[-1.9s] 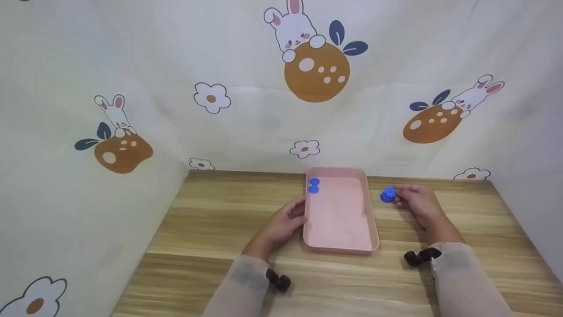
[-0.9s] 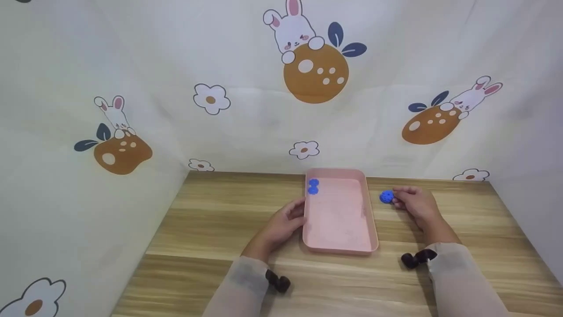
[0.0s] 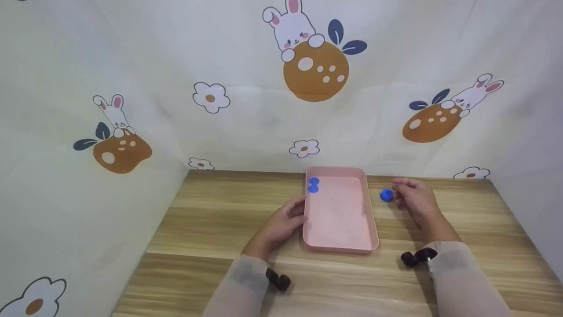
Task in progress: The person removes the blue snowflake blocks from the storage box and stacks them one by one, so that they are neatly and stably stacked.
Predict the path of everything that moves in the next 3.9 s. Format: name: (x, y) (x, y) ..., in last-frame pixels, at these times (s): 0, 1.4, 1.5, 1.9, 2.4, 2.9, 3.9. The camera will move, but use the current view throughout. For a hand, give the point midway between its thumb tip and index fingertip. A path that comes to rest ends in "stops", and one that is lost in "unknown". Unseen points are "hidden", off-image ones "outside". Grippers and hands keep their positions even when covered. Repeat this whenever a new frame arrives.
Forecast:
right hand: (388, 186) (322, 172) (320, 171) (314, 175) (312, 185) (311, 191) (311, 197)

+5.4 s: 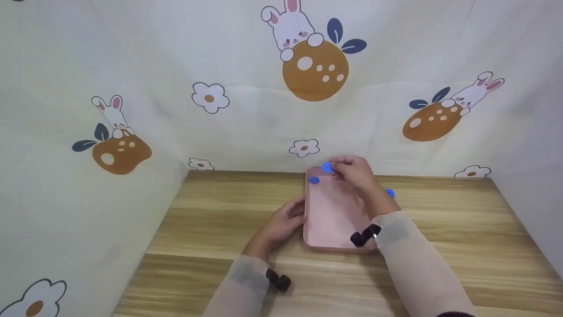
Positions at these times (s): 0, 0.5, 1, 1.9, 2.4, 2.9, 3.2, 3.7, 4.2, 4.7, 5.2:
blue snowflake block: (326, 167) (367, 172) (388, 181) (388, 192) stops
right hand: (327, 166) (367, 171) (389, 181) (389, 190) (390, 190) (391, 187) (382, 182) (359, 177) (334, 168) (321, 165) (315, 176)

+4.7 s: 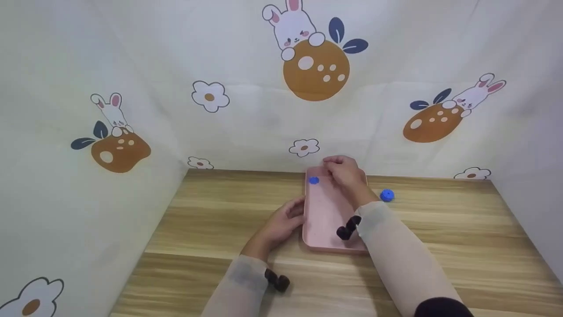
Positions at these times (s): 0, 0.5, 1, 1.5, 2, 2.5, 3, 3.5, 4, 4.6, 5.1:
blue snowflake block: (314, 180) (314, 180) (313, 183) (313, 185) (313, 184) (313, 181) (322, 164) (357, 166) (388, 177) (390, 189) (389, 191)
right hand: (321, 165) (315, 176) (310, 183) (308, 188) (311, 184) (312, 180) (323, 163) (358, 166) (387, 178) (390, 189) (390, 191)

